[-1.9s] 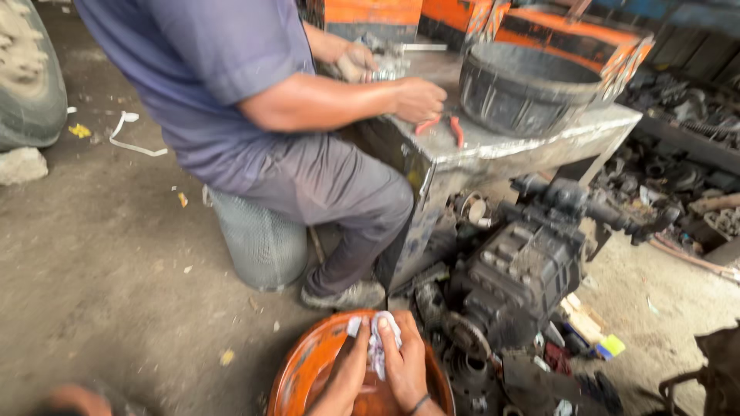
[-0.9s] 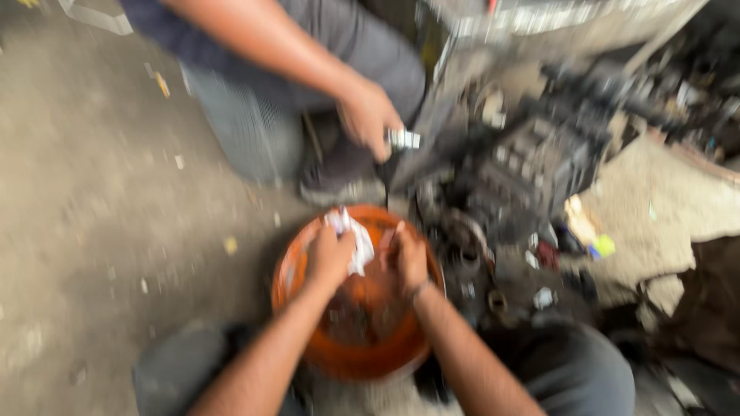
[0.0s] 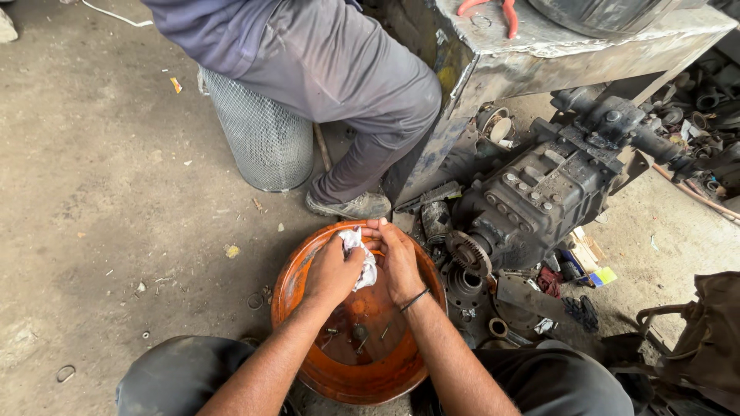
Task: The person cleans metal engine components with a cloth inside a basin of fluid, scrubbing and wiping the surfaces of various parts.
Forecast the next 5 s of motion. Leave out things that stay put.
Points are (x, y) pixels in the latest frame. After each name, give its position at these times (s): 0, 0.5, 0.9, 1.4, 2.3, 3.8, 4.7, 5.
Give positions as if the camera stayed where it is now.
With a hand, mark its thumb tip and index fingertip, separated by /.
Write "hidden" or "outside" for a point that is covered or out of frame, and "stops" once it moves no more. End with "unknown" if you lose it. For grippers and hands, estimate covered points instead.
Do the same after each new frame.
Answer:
white and purple cloth rag: (361, 259) (357, 256) (346, 247) (351, 254) (407, 232) (378, 281) (385, 306) (377, 290)
grey metal valve housing with hex fitting: outside outside outside outside outside (368, 243) (336, 263) (325, 269)
silver metal valve piston: hidden hidden hidden hidden hidden (368, 234) (325, 232) (313, 242)
left hand: (359, 248)/(351, 243) (358, 248)/(347, 243) (339, 224)/(328, 229) (339, 223)/(351, 236) (343, 220)/(354, 235) (382, 250)/(376, 214) (349, 239)/(337, 234) (337, 244)/(328, 244)
right hand: (385, 221)/(367, 225) (380, 224)/(366, 232) (358, 232)/(351, 226) (344, 257)/(348, 232) (431, 210)/(419, 213) (362, 256)/(362, 226) (383, 289)/(385, 279) (370, 294)/(390, 280)

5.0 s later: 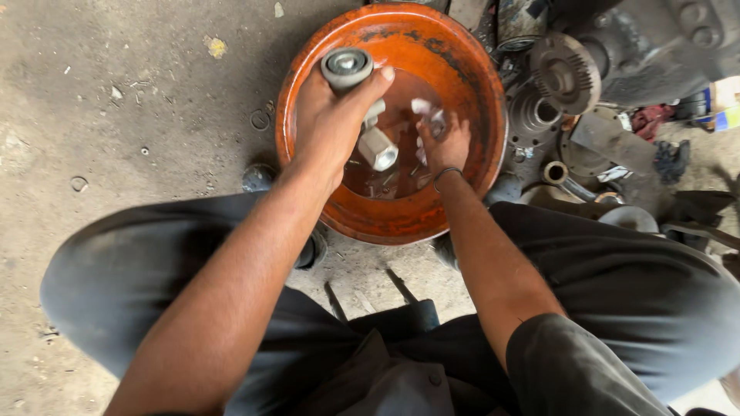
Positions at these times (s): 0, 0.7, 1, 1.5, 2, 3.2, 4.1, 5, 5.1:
white and purple cloth rag: (428, 121) (411, 105) (422, 116) (428, 132) (439, 126) (449, 109) (464, 87) (440, 71) (439, 69)
grey metal valve housing with hex fitting: (364, 111) (374, 109) (373, 110) (366, 105) (366, 96) (369, 87) (413, 88) (404, 106) (403, 106)
left hand: (387, 74)/(372, 67) (375, 73)/(357, 44) (367, 75)/(358, 66) (359, 73)/(336, 67) (350, 66)/(330, 62) (346, 62)/(340, 61) (389, 87)/(392, 111) (386, 84)/(385, 90) (385, 84)/(386, 89)
right hand: (417, 127)/(447, 110) (392, 142)/(412, 103) (416, 139)/(425, 111) (437, 109)/(425, 108) (436, 106)/(441, 99) (449, 74)/(443, 78) (456, 64)/(449, 58) (415, 78)/(427, 56) (414, 80)/(424, 59)

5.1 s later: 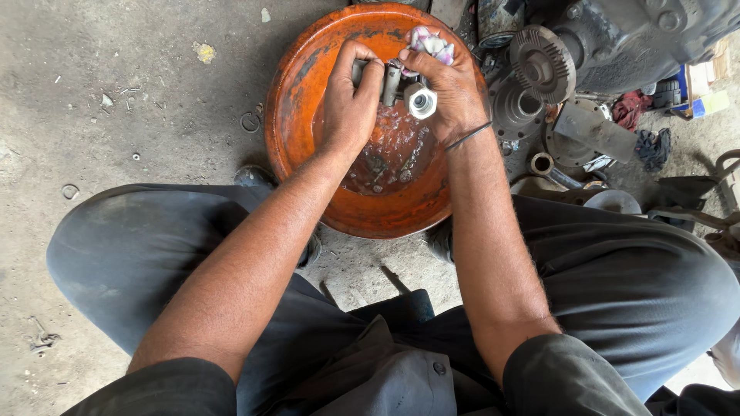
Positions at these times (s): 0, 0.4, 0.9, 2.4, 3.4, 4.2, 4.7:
white and purple cloth rag: (430, 46) (430, 50) (425, 53) (434, 70) (431, 116) (414, 115) (396, 78)
grey metal valve housing with hex fitting: (397, 84) (397, 89) (393, 92) (394, 87) (391, 104) (377, 99) (374, 93)
left hand: (378, 63)/(380, 68) (381, 66)/(382, 74) (380, 66)/(379, 74) (370, 75)/(375, 89) (385, 79)/(389, 98) (364, 86)/(366, 88) (368, 84)/(380, 102)
right hand: (406, 58)/(415, 37) (408, 59)/(416, 36) (407, 65)/(410, 42) (414, 70)/(419, 50) (419, 104)/(441, 105) (419, 98)/(415, 98) (384, 70)/(390, 57)

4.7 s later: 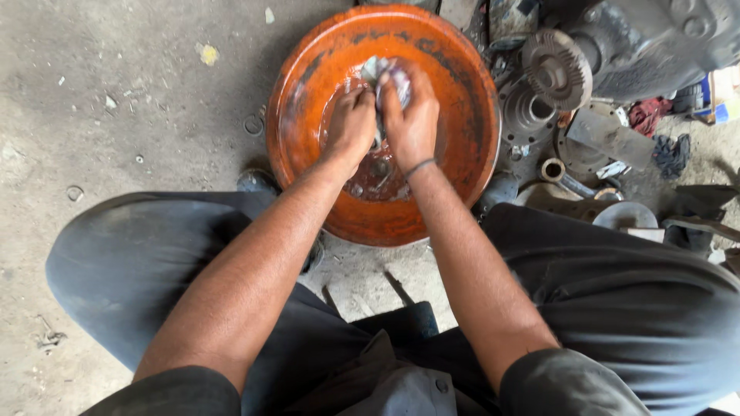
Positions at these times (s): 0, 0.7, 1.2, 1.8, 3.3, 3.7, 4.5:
white and purple cloth rag: (397, 86) (372, 102) (397, 85) (409, 104) (433, 114) (410, 100) (418, 105)
grey metal valve housing with hex fitting: (375, 98) (352, 87) (372, 95) (363, 102) (368, 92) (380, 92) (395, 71)
left hand: (368, 90)/(381, 108) (341, 74)/(364, 96) (368, 77)/(374, 101) (366, 93)/(361, 102) (362, 78)/(366, 85) (384, 87)/(371, 78) (410, 61)/(394, 49)
right hand: (385, 77)/(391, 64) (364, 90)/(362, 73) (409, 76)/(398, 66) (438, 83)/(432, 79) (447, 86)/(427, 88) (392, 100)/(391, 68) (403, 96)/(434, 55)

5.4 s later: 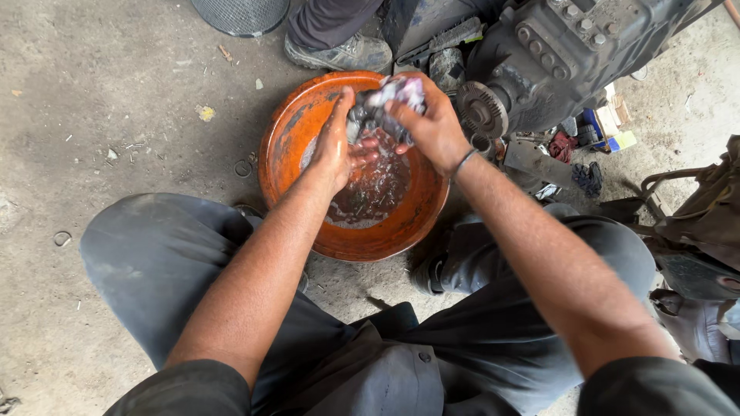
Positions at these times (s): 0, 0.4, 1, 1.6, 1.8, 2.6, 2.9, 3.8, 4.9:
white and purple cloth rag: (401, 97) (378, 114) (391, 115) (378, 117) (390, 112) (365, 123) (385, 121) (370, 147) (395, 120)
grey metal valve housing with hex fitting: (370, 116) (358, 129) (372, 134) (352, 134) (355, 131) (346, 141) (358, 133) (339, 165) (345, 145)
silver metal valve piston: hidden hidden hidden hidden hidden hidden hidden (345, 157) (349, 138)
left hand: (344, 94)/(354, 107) (341, 102)/(355, 111) (367, 115)/(358, 100) (353, 110)/(334, 113) (360, 114)/(354, 112) (339, 114)/(349, 122) (357, 114)/(351, 114) (321, 125)/(328, 125) (334, 123)/(344, 131)
right hand: (388, 107)/(392, 81) (383, 119)/(385, 92) (386, 113)/(374, 124) (379, 127)/(381, 100) (383, 113)/(386, 106) (369, 132)/(374, 106) (380, 118)/(378, 114) (367, 165)/(382, 139) (374, 117)/(372, 99)

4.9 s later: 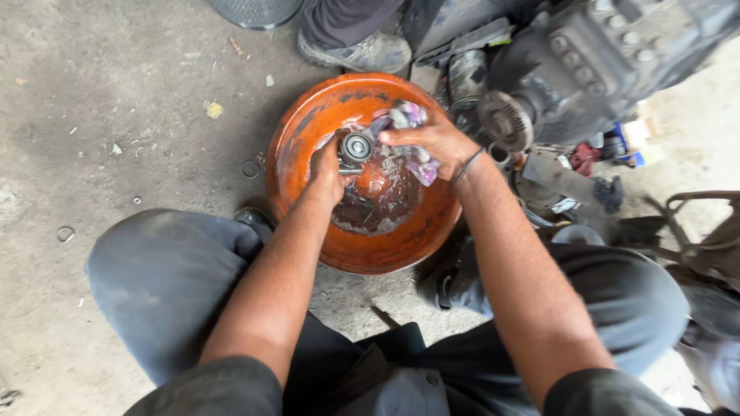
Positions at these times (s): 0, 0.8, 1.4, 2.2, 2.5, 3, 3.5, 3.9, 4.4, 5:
white and purple cloth rag: (408, 139) (415, 158) (413, 207) (406, 208) (402, 208) (388, 195) (383, 156) (377, 155) (377, 158) (385, 177)
grey metal valve housing with hex fitting: (353, 155) (373, 151) (425, 144) (326, 161) (337, 190) hidden hidden hidden hidden hidden
silver metal valve piston: (357, 147) (383, 149) (387, 156) (393, 167) (389, 169) (368, 178) (353, 167) (350, 164) (357, 163) (348, 153)
left hand: (342, 132)/(352, 139) (361, 125)/(356, 135) (426, 152)/(433, 122) (325, 150)/(308, 144) (336, 202)/(324, 167) (371, 171)/(371, 169) (339, 154)/(346, 158) (341, 143)/(347, 153) (347, 139)/(354, 150) (342, 146)/(347, 136)
right hand: (386, 136)/(384, 114) (400, 148)/(409, 138) (404, 191)/(396, 158) (403, 170)/(392, 176) (401, 174)/(392, 174) (387, 169)/(399, 176) (374, 171)/(390, 146) (385, 175)/(390, 155) (368, 189)/(372, 166) (387, 154)/(379, 159)

